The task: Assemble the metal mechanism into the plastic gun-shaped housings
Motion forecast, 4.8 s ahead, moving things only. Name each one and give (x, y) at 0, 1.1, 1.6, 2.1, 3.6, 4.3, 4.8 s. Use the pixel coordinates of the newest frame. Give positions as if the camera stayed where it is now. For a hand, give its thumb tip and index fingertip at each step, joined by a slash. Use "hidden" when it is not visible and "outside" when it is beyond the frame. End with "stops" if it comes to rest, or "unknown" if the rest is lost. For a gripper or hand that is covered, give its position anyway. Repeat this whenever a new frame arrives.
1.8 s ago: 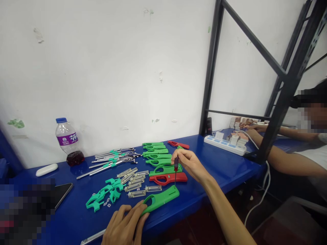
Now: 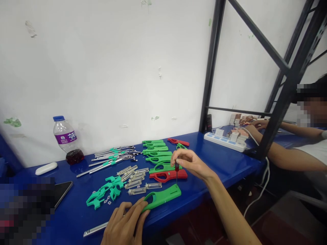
small red-handled screwdriver: (177, 168) (177, 167) (174, 165) (175, 166) (182, 173) (181, 174) (180, 175)
right hand: (177, 162)/(174, 161) (176, 153)/(175, 156) (173, 153)/(171, 154) (169, 160)/(173, 156) (174, 185)/(173, 180) (176, 185)/(176, 185) (175, 184)/(177, 184)

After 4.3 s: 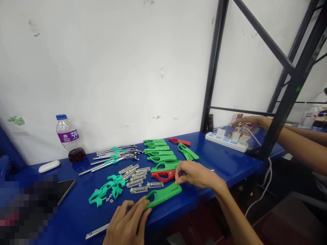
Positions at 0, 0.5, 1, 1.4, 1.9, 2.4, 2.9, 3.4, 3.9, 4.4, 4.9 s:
small red-handled screwdriver: (182, 174) (182, 174) (181, 168) (163, 169) (166, 168) (182, 175) (177, 178) (186, 181) (178, 180) (174, 179) (172, 179)
green plastic housing half: (165, 195) (165, 195) (165, 194) (163, 196) (164, 196) (156, 192) (150, 192) (152, 193) (146, 205) (140, 207) (140, 207)
green plastic housing half: hidden hidden hidden hidden hidden hidden (149, 186) (150, 188) (146, 200) (140, 203) (139, 203)
metal barrel with teal collar and wires: (103, 229) (103, 231) (103, 231) (103, 232) (103, 230) (80, 230) outside (97, 227) (118, 213) stops
left hand: (147, 211)/(147, 197) (147, 211)/(150, 199) (146, 213)/(151, 199) (146, 212)/(151, 198) (145, 211)/(151, 201) (131, 215)/(141, 195) (130, 213)/(131, 203) (132, 211)/(129, 232) unknown
right hand: (177, 184)/(178, 184) (176, 183)/(179, 183) (170, 174)/(174, 177) (153, 173)/(155, 175) (154, 170)/(155, 176) (162, 194)/(168, 193) (156, 197)/(154, 185) (166, 177)/(150, 181) (138, 225)/(144, 196) (138, 223)/(142, 200) (129, 228)/(138, 202)

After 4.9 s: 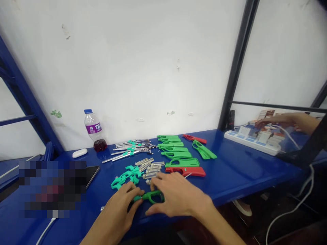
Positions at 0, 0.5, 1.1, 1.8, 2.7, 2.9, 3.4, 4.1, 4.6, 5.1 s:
small red-handled screwdriver: (187, 176) (180, 178) (158, 196) (156, 200) (267, 163) (261, 166) (245, 167) (182, 181) stops
green plastic housing half: (155, 198) (184, 190) (185, 191) (186, 192) (171, 195) (171, 195) (171, 196) (167, 197) stops
green plastic housing half: (154, 195) (150, 197) (152, 195) (149, 199) (239, 157) (233, 157) (223, 161) stops
metal barrel with teal collar and wires: (135, 199) (137, 199) (133, 198) (133, 200) (138, 197) (138, 198) (138, 198) (114, 204) stops
clear fuel tank: hidden hidden hidden hidden (178, 189) (178, 190) (178, 190) (171, 191) stops
right hand: (145, 215)/(153, 193) (140, 208)/(149, 193) (145, 202)/(144, 196) (143, 205)/(143, 196) (242, 153)/(244, 153) (237, 157)/(241, 159) (221, 162)/(226, 162) (177, 195)/(175, 189) (178, 195)/(178, 192) (178, 192)/(177, 194)

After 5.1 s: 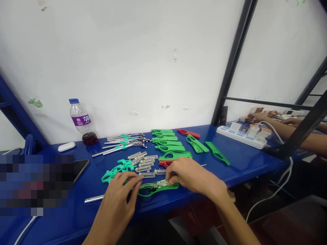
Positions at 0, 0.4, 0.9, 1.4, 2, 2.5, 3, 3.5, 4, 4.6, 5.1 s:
small red-handled screwdriver: (175, 174) (174, 174) (169, 178) (168, 178) (169, 176) (168, 178) (173, 165) (162, 162) (169, 182) (167, 181) (167, 181)
green plastic housing half: (159, 189) (163, 191) (160, 192) (157, 193) (159, 194) (159, 195) (155, 195) (155, 195) (153, 196) (149, 193) (149, 192)
metal barrel with teal collar and wires: (102, 197) (111, 197) (109, 198) (108, 199) (108, 200) (109, 199) (123, 196) (123, 196) (117, 197) (121, 191) (117, 182)
clear fuel tank: (163, 183) (161, 182) (159, 182) (156, 182) (154, 180) (154, 182) (161, 168) (158, 162) stops
left hand: (138, 181)/(143, 178) (149, 188)/(154, 185) (145, 186)/(151, 182) (136, 187)/(151, 181) (148, 187)/(150, 181) (143, 186)/(150, 188) (131, 177)/(134, 176) (123, 178)/(128, 178) (120, 196)/(127, 191) (115, 189)/(126, 192) (104, 196)/(128, 178)
right hand: (170, 184)/(170, 186) (167, 181)/(165, 181) (159, 187)/(156, 181) (160, 182)/(155, 182) (160, 179)/(151, 179) (169, 176)/(150, 185) (161, 170)/(159, 166) (155, 161)/(159, 161) (157, 200)/(159, 191) (160, 206)/(161, 196) (158, 208)/(161, 196)

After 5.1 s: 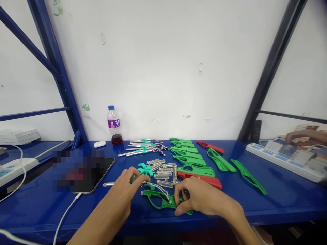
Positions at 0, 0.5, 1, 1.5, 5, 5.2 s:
small red-handled screwdriver: (186, 194) (185, 194) (186, 193) (188, 195) (224, 212) hidden
green plastic housing half: (167, 201) (166, 200) (168, 201) (169, 202) (167, 176) (169, 176)
metal barrel with teal collar and wires: (140, 183) (143, 150) (145, 153) (142, 155) stops
left hand: (127, 193)/(148, 182) (139, 150)/(145, 148) (146, 158)/(146, 152) (136, 178)/(143, 181) unknown
right hand: (176, 221)/(179, 209) (177, 218)/(181, 204) (180, 216)/(176, 195) (179, 219)/(181, 201) (160, 187)/(171, 191) (166, 185)/(173, 191)

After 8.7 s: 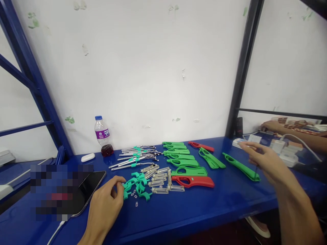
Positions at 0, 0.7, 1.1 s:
small red-handled screwdriver: (257, 165) (247, 162) (244, 160)
left hand: (121, 182)/(125, 183) (109, 181)/(116, 178) (117, 183)/(123, 183)
right hand: (239, 145)/(238, 145) (235, 147)/(232, 139) (231, 147)/(230, 137)

